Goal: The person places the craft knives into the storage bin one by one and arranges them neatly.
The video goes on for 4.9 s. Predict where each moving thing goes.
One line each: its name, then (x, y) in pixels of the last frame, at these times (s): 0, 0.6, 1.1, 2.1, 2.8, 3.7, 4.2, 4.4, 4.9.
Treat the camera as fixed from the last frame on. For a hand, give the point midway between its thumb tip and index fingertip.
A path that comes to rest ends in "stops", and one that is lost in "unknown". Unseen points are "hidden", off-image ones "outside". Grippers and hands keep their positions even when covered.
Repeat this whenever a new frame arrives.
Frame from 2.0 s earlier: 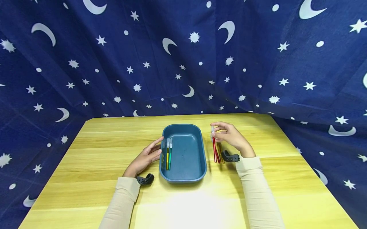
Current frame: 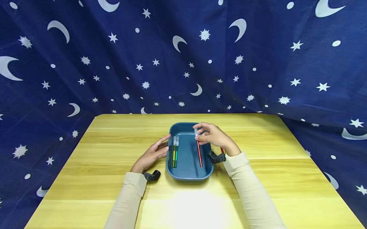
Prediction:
red craft knife with clear cap: (198, 148) (188, 147) (184, 148) (180, 151) stops
right hand: (198, 134) (189, 133) (185, 135) (182, 139) (181, 141) (183, 137) (183, 136) (184, 136) (190, 136)

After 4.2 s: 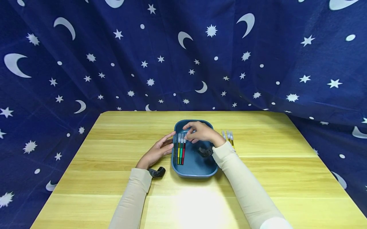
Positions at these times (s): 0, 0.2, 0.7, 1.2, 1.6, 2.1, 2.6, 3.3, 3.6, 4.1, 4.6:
right hand: (188, 134) (189, 134) (195, 133) (205, 129) (215, 127) (224, 124) (229, 123) (237, 126) (238, 128) (238, 132) (236, 135)

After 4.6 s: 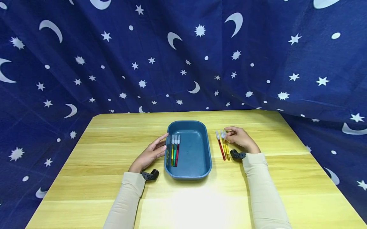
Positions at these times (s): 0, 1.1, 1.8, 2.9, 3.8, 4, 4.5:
gold craft knife with clear cap: (227, 146) (229, 146) (227, 144) (223, 139) (212, 141) (207, 144) (201, 147)
right hand: (229, 135) (231, 134) (232, 131) (225, 125) (212, 127) (208, 129) (201, 133)

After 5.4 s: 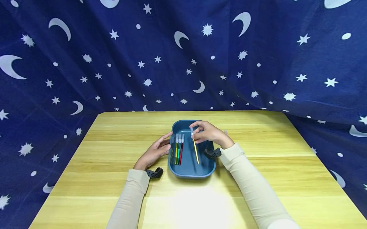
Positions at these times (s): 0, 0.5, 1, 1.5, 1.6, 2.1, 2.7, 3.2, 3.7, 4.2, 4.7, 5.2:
gold craft knife with clear cap: (195, 146) (190, 148) (186, 149) stops
right hand: (195, 133) (191, 136) (187, 138) (187, 139) (187, 140) (186, 138) (186, 135) (188, 133) (197, 130) (210, 127) (220, 124) (228, 124)

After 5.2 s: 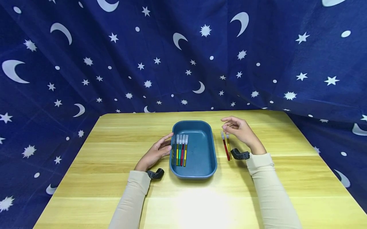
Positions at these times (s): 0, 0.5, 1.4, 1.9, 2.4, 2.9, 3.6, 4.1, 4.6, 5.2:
gold craft knife with clear cap: (229, 146) (229, 146) (229, 146) (229, 145) (231, 145) (234, 146) (231, 143) (227, 143) (223, 144) (215, 144)
right hand: (228, 124) (232, 128) (233, 132) (231, 134) (231, 134) (233, 133) (232, 130) (228, 130) (224, 130) (216, 130)

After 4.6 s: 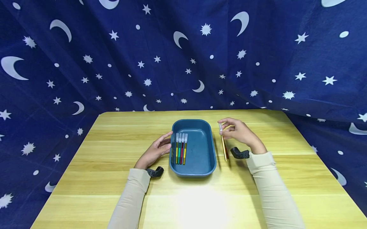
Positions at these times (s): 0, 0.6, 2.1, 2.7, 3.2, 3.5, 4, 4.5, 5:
gold craft knife with clear cap: (223, 142) (215, 142) (196, 144) (191, 146) (190, 147) stops
right hand: (224, 129) (215, 129) (197, 131) (193, 135) (191, 138) (191, 138) (191, 138) (191, 135) (190, 135)

